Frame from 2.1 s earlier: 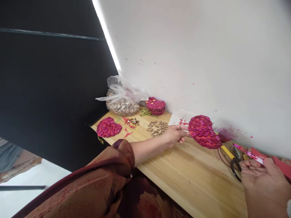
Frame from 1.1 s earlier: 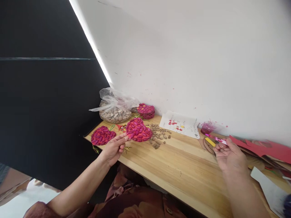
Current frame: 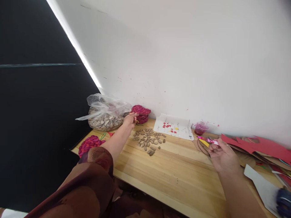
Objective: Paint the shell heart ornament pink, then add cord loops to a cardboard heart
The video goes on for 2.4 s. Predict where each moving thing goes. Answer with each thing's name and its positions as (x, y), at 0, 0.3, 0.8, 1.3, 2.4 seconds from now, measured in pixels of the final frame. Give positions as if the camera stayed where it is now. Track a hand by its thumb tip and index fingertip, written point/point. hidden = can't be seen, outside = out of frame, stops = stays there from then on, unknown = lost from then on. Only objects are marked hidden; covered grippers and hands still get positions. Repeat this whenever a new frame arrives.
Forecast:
pink-stained white paintbrush: (212, 142) (212, 142) (212, 141) (213, 141) (217, 126)
left hand: (135, 110)/(135, 112) (135, 113)/(135, 114) (137, 116)/(133, 115) (140, 123)/(133, 114) (206, 213)/(194, 210)
right hand: (215, 137)/(219, 144) (217, 135)/(219, 143) (218, 135)/(219, 143) (219, 137)/(220, 144) (221, 122)/(220, 125)

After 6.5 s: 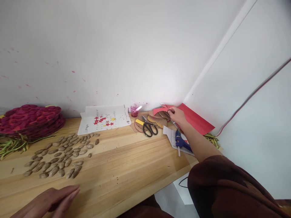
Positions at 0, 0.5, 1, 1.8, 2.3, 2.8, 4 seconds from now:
cardboard heart with pink outline: hidden (175, 104) (155, 112) (124, 142) (125, 135) (121, 130) (117, 127)
long curved red paper scrap: (163, 110) (168, 102) (157, 120) (127, 152) (123, 159) (119, 153) (114, 154)
small red paper scrap: hidden hidden hidden (168, 112) (168, 112) (173, 111) (129, 175)
right hand: (169, 112)/(168, 111) (179, 102)/(177, 101) (168, 121)/(164, 117) (137, 168)/(136, 151) (143, 147)/(142, 149) (174, 119)/(172, 114) (131, 177)/(132, 165)

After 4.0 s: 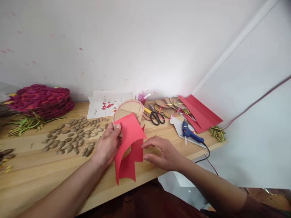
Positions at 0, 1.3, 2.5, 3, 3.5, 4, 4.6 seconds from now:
cardboard heart with pink outline: (129, 113) (119, 113) (122, 116) (124, 117) (124, 117) (126, 118) (127, 120)
long curved red paper scrap: (126, 138) (133, 152) stops
folded red paper sheet: (203, 113) (203, 113) (203, 113) (203, 113) (203, 113) (199, 111) (199, 101)
left hand: (125, 124)/(120, 128) (118, 121)/(115, 117) (120, 122)/(118, 121) (121, 123)/(119, 121) (122, 124)/(120, 122) (123, 123)/(120, 122) (125, 125)/(122, 124)
right hand: (143, 159)/(143, 149) (177, 105)/(176, 104) unknown

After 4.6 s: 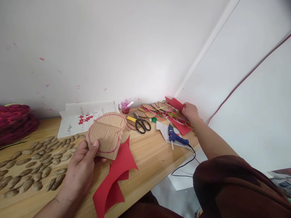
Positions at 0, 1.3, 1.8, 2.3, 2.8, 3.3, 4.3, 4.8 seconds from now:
cardboard heart with pink outline: (106, 134) (110, 136) (110, 136) (113, 138) (115, 140) (116, 141) (130, 135) (131, 136)
rainbow cord: (161, 110) (161, 110) (161, 110) (165, 110) (171, 111) (164, 110) (165, 113) (171, 104)
folded red paper sheet: (178, 106) (192, 115) stops
left hand: (103, 141)/(101, 139) (106, 141)/(104, 136) (106, 142)/(105, 137) (110, 144)/(107, 135) (113, 144)/(108, 136) (116, 145)/(111, 137) (125, 139)/(121, 130) unknown
right hand: (183, 109)/(182, 106) (178, 110)/(180, 109) (181, 108)/(183, 107) (169, 110)/(168, 108) (177, 112)/(179, 112) (167, 112)/(166, 108) (165, 111)/(169, 110) (172, 89)/(177, 93)

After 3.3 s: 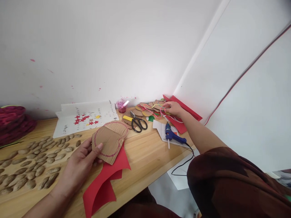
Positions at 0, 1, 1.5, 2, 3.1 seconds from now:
cardboard heart with pink outline: (110, 140) (125, 134) stops
rainbow cord: (159, 108) (160, 111) (163, 102) (175, 76) (155, 72)
left hand: (108, 144)/(106, 137) (119, 138)/(116, 129) unknown
right hand: (164, 110)/(163, 107) (162, 110)/(166, 108) (168, 87)/(173, 90) (179, 61)/(182, 66) (185, 83)/(188, 86)

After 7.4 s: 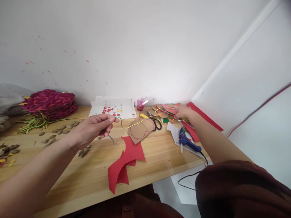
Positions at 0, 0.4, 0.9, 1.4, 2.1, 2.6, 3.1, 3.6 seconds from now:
rainbow cord: (152, 116) (153, 115) (162, 113) (170, 116) (134, 119) (140, 125) (135, 121) (130, 124)
black and yellow scissors: (153, 121) (153, 121) (153, 121) (153, 121) (153, 121) (153, 121) (149, 120) (148, 123)
left hand: (116, 119)/(116, 124) (118, 122)/(118, 127) (127, 120)/(125, 124) (128, 129)/(126, 134) (125, 132)/(123, 134) (121, 123)/(119, 127) (113, 119)/(115, 121) (101, 112)/(104, 113)
right hand: (173, 116)/(170, 109) (172, 113)/(174, 113) (190, 100)/(194, 98) (132, 129)/(128, 117) (138, 118)/(138, 119) (157, 130)/(154, 130) (153, 127)/(153, 123) (155, 132)/(157, 125)

